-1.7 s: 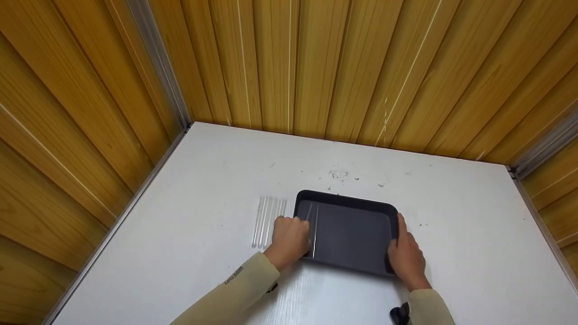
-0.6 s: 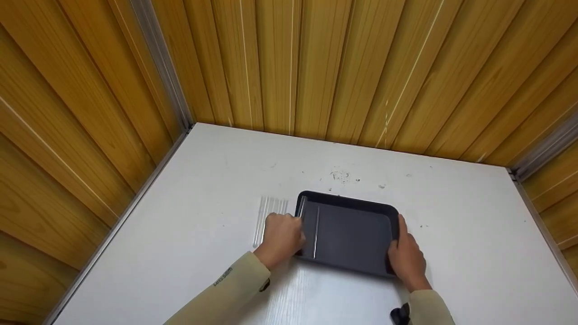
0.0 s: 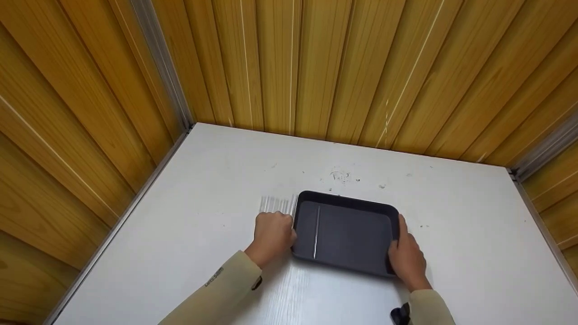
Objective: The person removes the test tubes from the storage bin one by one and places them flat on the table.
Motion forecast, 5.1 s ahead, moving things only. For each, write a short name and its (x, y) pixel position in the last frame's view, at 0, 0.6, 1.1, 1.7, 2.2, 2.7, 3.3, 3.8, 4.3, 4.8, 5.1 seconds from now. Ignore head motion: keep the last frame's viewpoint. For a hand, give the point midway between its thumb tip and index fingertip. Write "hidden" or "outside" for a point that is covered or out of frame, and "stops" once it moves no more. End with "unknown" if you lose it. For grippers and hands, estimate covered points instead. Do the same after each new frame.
clear glass test tube: (290, 212) (281, 212) (270, 211) (261, 211) (257, 212) (255, 213) (253, 213) (247, 218) stops
left hand: (289, 233) (280, 232) (271, 232) (262, 230) (259, 230) (258, 229) (258, 230) (260, 228) (271, 229) (284, 226) (292, 226)

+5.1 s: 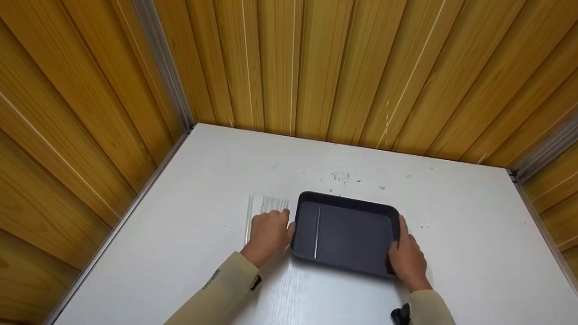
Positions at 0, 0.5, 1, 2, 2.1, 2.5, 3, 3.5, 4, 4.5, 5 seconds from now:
clear glass test tube: (317, 233) (317, 233) (317, 233) (317, 233) (317, 233) (317, 233) (319, 223) (321, 222) (321, 222) (317, 220) (311, 218)
left hand: (293, 227) (305, 229) (310, 235) (320, 242) (322, 242) (321, 243) (322, 243) (322, 242) (321, 242) (316, 238) (310, 237)

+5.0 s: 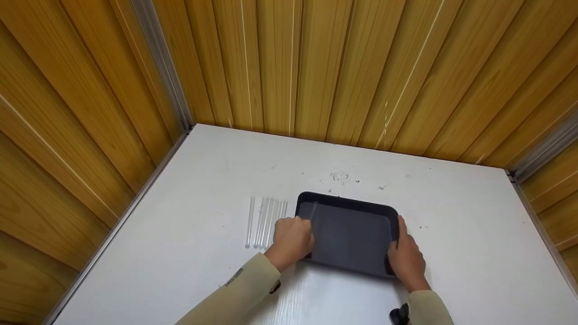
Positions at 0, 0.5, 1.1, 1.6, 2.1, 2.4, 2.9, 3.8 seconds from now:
clear glass test tube: (311, 219) (302, 217) (290, 215) (277, 215) (268, 215) (263, 214) (259, 213) (257, 213)
left hand: (310, 238) (301, 235) (287, 234) (278, 234) (271, 234) (267, 233) stops

